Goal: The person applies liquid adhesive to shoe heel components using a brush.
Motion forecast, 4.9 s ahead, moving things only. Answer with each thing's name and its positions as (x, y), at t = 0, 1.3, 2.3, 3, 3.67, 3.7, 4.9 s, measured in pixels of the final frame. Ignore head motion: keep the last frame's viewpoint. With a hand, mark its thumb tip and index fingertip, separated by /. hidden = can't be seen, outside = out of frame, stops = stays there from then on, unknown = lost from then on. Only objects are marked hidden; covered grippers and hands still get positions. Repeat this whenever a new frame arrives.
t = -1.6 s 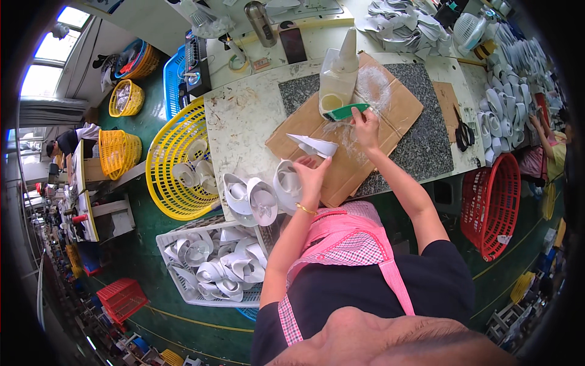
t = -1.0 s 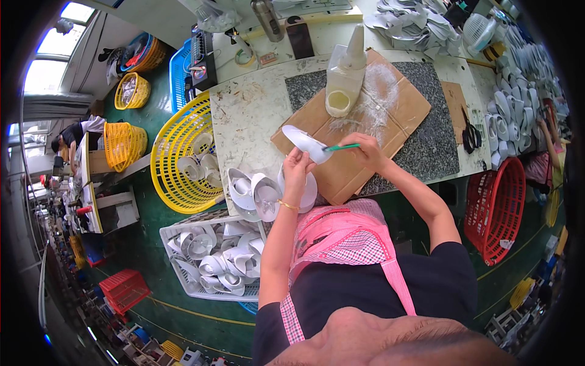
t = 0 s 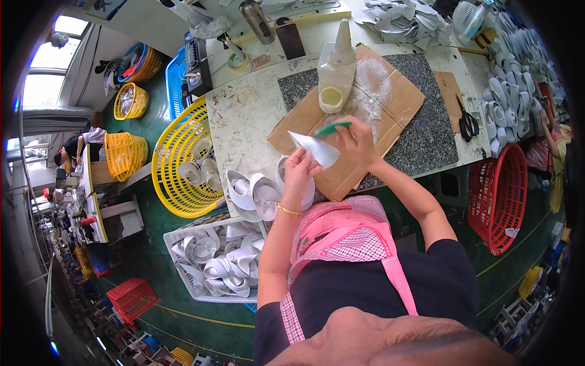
green glue brush: (332, 128) (358, 102) (344, 120) (314, 137) (362, 129) (365, 130) (312, 125)
white shoe heel piece: (316, 149) (309, 140) (308, 142) (307, 148) (310, 144) (310, 144) (308, 111)
left hand: (307, 154)/(312, 147) (294, 142)/(300, 141) (308, 132)/(307, 128) (311, 134)/(309, 126) (312, 133)/(309, 121) (312, 133)/(309, 121) (304, 108)/(292, 104)
right hand: (342, 128)/(339, 127) (366, 99)/(362, 102) (352, 118)/(349, 119) (323, 139)/(319, 135) (365, 128)/(363, 129) (370, 129)/(368, 131) (319, 127)/(311, 123)

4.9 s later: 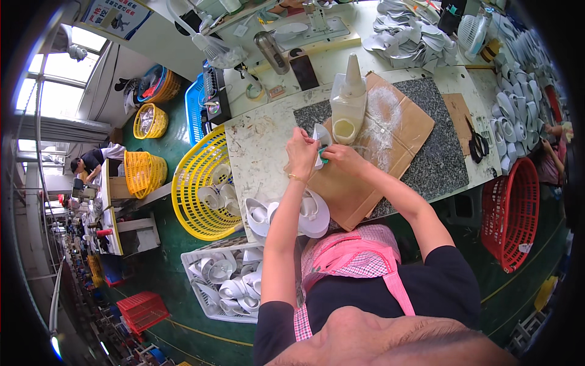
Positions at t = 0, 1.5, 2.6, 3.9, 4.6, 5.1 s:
green glue brush: (324, 156) (361, 165) (361, 122) (327, 187) (340, 178) (359, 179)
white shoe heel piece: (320, 143) (303, 169) (217, 201) stops
white shoe heel piece: hidden hidden (271, 204) (312, 181) (325, 184) (326, 188)
left hand: (316, 140)/(305, 136) (291, 180)/(279, 189) (292, 200)/(294, 191) (300, 179)/(304, 171) (324, 195)/(323, 183) (315, 185)/(316, 178)
right hand: (331, 158)/(324, 154) (368, 163)/(365, 168) (365, 122)/(364, 122) (334, 182)/(325, 179) (349, 178)/(341, 175) (365, 179)/(356, 175)

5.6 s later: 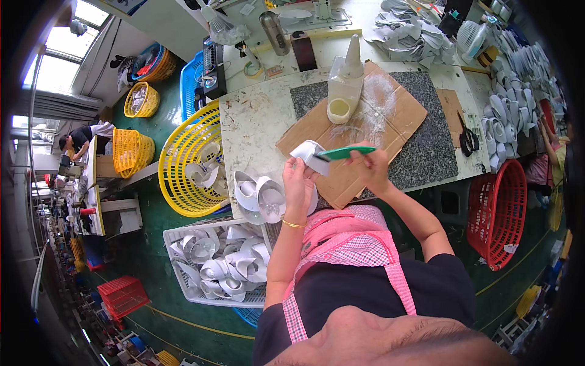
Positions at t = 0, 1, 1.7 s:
green glue brush: (344, 153) (329, 143) (337, 146)
left hand: (300, 158)/(300, 155) (316, 166)/(298, 152) (310, 166)/(308, 149)
right hand: (352, 150)/(349, 148) (337, 144)/(333, 140) (349, 148)/(339, 143)

